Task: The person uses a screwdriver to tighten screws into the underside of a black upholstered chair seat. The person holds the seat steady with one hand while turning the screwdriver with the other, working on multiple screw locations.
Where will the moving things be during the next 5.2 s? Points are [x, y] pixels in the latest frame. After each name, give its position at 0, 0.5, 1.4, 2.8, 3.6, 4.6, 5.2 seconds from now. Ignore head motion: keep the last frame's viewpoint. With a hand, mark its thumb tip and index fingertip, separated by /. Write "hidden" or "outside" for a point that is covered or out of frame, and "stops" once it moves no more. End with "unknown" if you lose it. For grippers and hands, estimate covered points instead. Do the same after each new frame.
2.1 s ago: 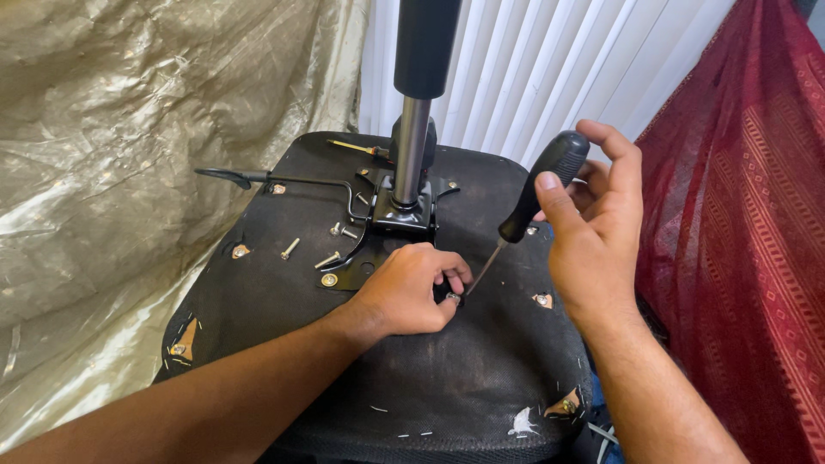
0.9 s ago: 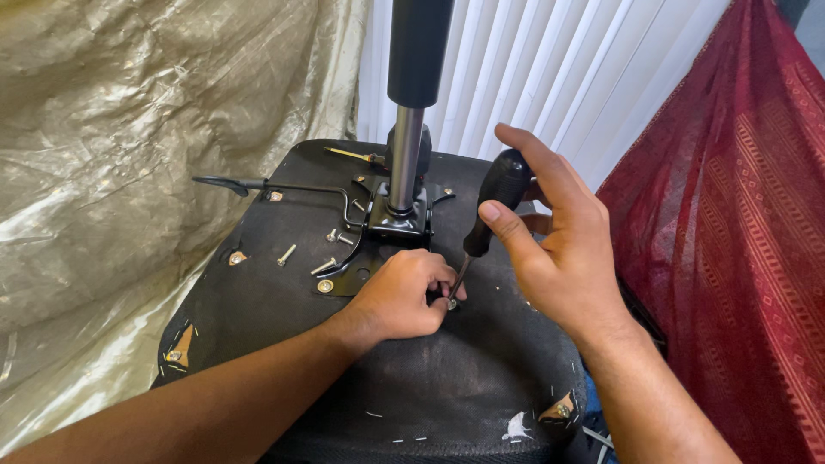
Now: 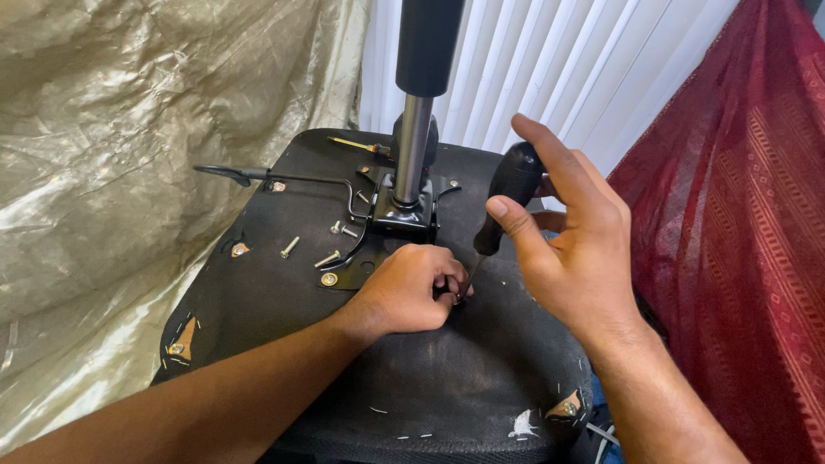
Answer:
right hand: [487, 196]/[515, 117] [497, 194]/[526, 119] [477, 203]/[510, 122] [509, 203]/[521, 149] [504, 209]/[519, 162] [520, 191]/[519, 147] [500, 197]/[512, 154]

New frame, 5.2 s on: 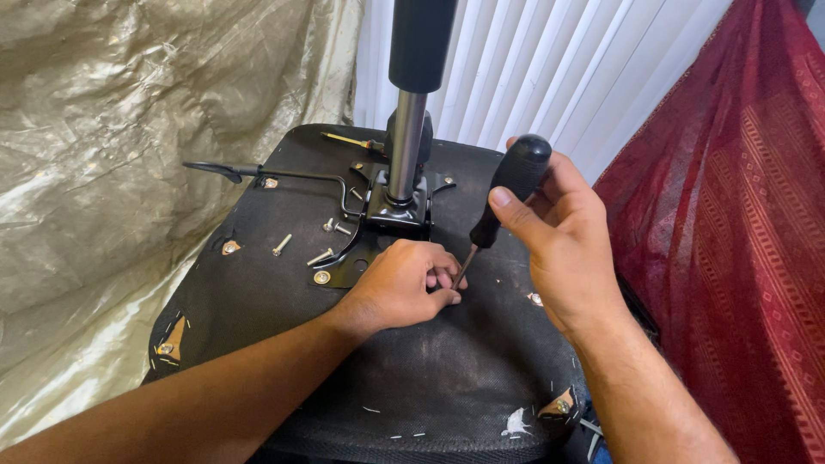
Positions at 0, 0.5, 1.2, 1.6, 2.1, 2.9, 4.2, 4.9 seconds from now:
left hand: [456, 300]/[460, 286] [455, 296]/[462, 287] [454, 288]/[468, 281] [460, 295]/[463, 283] [457, 293]/[463, 282] [460, 291]/[464, 279] [464, 286]/[465, 272] [460, 276]/[470, 257]
right hand: [495, 196]/[508, 152] [516, 184]/[505, 151] [520, 180]/[509, 156] [499, 191]/[530, 150] [506, 190]/[523, 147] [499, 196]/[508, 164] [492, 200]/[512, 153] [497, 197]/[513, 156]

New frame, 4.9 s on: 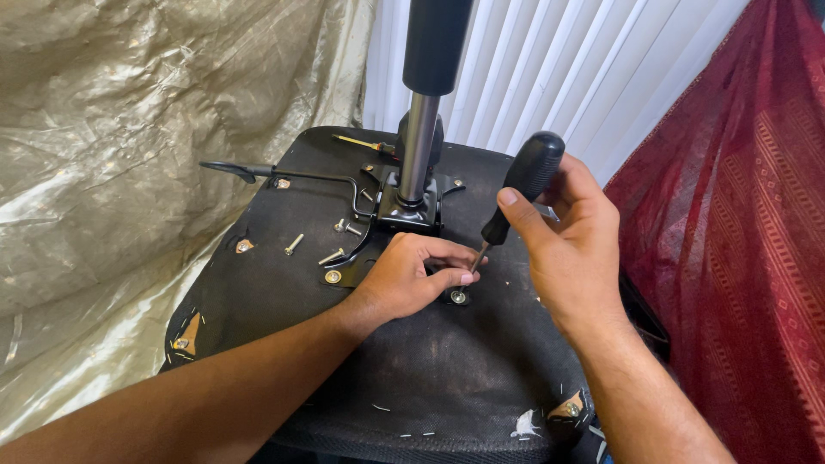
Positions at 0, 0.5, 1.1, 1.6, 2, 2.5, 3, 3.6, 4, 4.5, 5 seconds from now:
left hand: [467, 276]/[477, 258] [465, 278]/[477, 264] [466, 283]/[480, 272] [471, 287]/[478, 275] [466, 286]/[476, 275] [469, 290]/[472, 274] [469, 284]/[474, 272] stops
right hand: [505, 197]/[521, 157] [514, 197]/[524, 147] [517, 194]/[528, 144] [506, 195]/[524, 155] [527, 192]/[526, 153] [512, 191]/[512, 163] [520, 190]/[520, 159] [517, 190]/[516, 160] [499, 197]/[502, 170] [495, 199]/[498, 173] [491, 201]/[512, 158]

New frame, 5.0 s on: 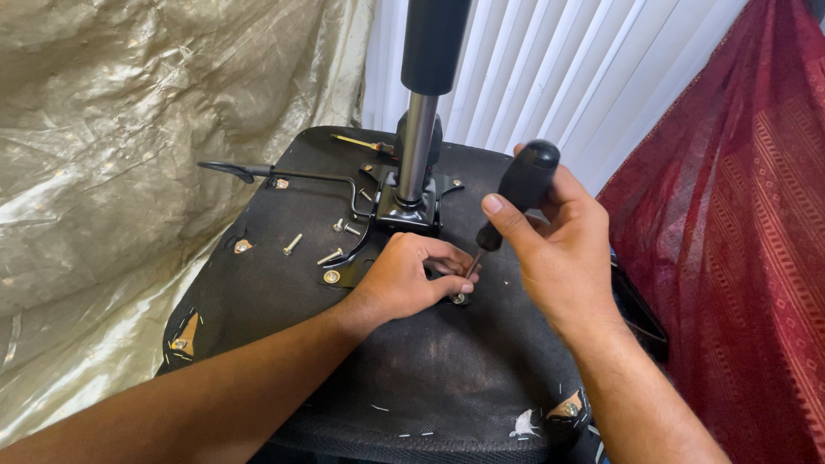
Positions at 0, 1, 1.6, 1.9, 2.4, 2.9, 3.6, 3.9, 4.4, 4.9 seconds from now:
black-handled screwdriver: [508, 208] [507, 209] [500, 205] [491, 200] [516, 210] [499, 202] [507, 211] [496, 202] [498, 205] [503, 197]
right hand: [490, 201]/[511, 158] [486, 213]/[505, 165] [484, 210]/[486, 175] [497, 205]/[490, 175] [492, 206]/[502, 176] [498, 209]/[507, 166] [485, 213]/[504, 165] [502, 206]/[496, 173] [486, 208]/[491, 185] [509, 199]/[503, 170]

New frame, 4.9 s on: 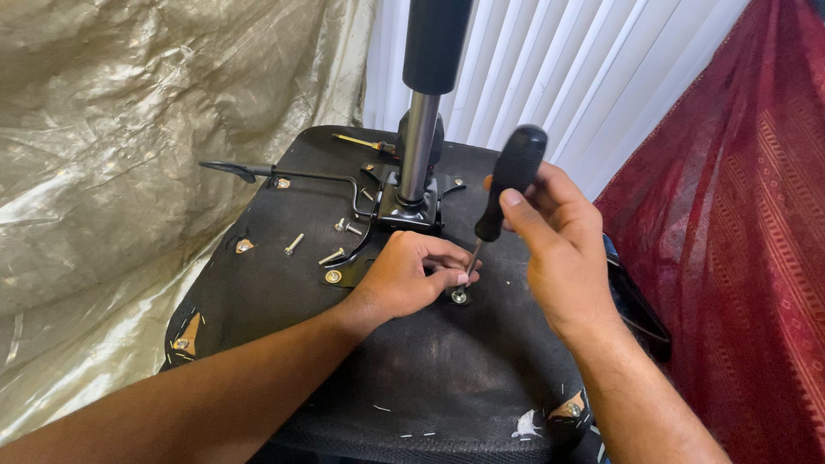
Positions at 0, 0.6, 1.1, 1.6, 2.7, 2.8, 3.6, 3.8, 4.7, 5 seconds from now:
black-handled screwdriver: [504, 196] [503, 196] [511, 202] [511, 200] [505, 201] [504, 203] [510, 202] [503, 199] [504, 207] [515, 209]
left hand: [463, 273]/[474, 263] [469, 278]/[478, 264] [473, 286]/[475, 270] [470, 285]/[476, 270] [466, 285]/[473, 271] [469, 286]/[471, 269] [467, 288]/[475, 272] stops
right hand: [511, 198]/[505, 169] [521, 195]/[512, 162] [503, 199]/[508, 173] [509, 193]/[507, 162] [502, 195]/[496, 179] [490, 205]/[494, 174] [504, 196]/[508, 163] [520, 186]/[515, 156] [530, 192]/[513, 169] [516, 188]/[515, 166]

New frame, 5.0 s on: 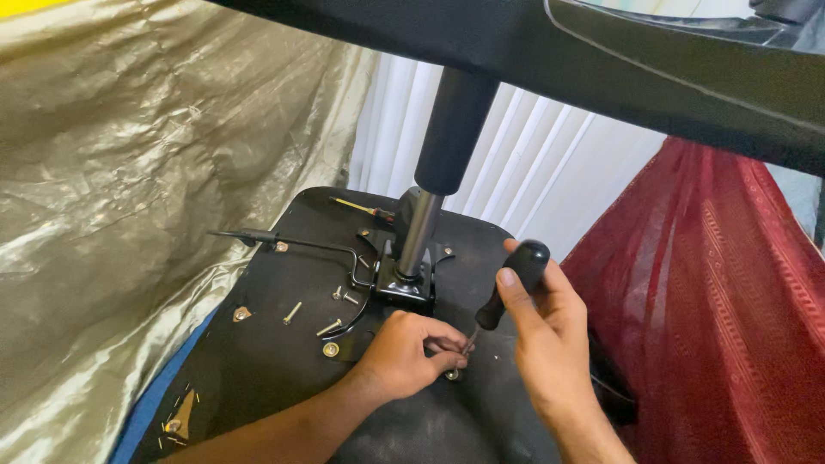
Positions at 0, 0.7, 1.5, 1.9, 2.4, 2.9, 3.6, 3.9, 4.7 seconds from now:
black-handled screwdriver: [505, 293] [487, 279] [493, 278] [490, 271] [476, 283] [495, 292] [491, 286] [490, 290] [501, 294]
silver screw: [452, 374] [453, 365] [451, 360] [450, 357] [446, 364] stops
right hand: [505, 275]/[505, 248] [498, 267]/[486, 248] [479, 285]/[490, 242] [495, 276]/[491, 250] [486, 288]/[486, 249] [475, 290]/[489, 248] [483, 287]/[493, 248] [478, 288]/[489, 245] [488, 280]/[497, 244]

